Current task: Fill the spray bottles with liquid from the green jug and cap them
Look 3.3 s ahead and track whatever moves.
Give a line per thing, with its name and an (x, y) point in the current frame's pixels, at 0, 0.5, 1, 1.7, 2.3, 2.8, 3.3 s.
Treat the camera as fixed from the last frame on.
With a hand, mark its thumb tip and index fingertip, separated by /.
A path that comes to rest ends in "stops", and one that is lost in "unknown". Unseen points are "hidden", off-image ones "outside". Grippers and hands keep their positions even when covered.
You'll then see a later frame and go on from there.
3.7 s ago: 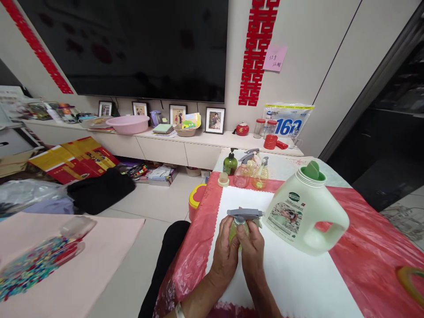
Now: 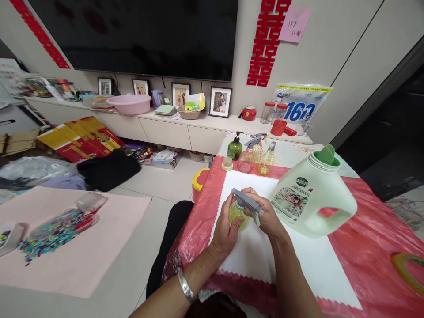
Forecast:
yellow spray bottle: (239, 216) (238, 217) (247, 223) (413, 233) (344, 182) stops
gray trigger spray head: (246, 201) (246, 203) (271, 208) outside (367, 167) stops
left hand: (241, 216)/(232, 194) (241, 216)/(232, 194) (229, 212)/(232, 199) (235, 208)/(237, 199) (231, 211)/(240, 198) (233, 213)/(240, 199) (231, 211)/(237, 201)
right hand: (244, 210)/(237, 202) (239, 212)/(233, 202) (251, 214)/(249, 204) outside (356, 169)/(364, 171) (359, 171)/(365, 172) (350, 208)/(338, 200)

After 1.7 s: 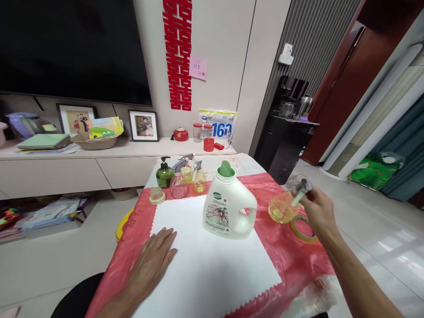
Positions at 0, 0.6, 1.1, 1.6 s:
yellow spray bottle: (284, 208) (257, 179) stops
gray trigger spray head: (301, 189) (264, 165) stops
left hand: (172, 248)/(175, 234) (167, 256)/(174, 233) stops
right hand: (292, 190)/(296, 192) (261, 167)/(266, 167) (262, 168)/(266, 168) (257, 202)/(252, 197)

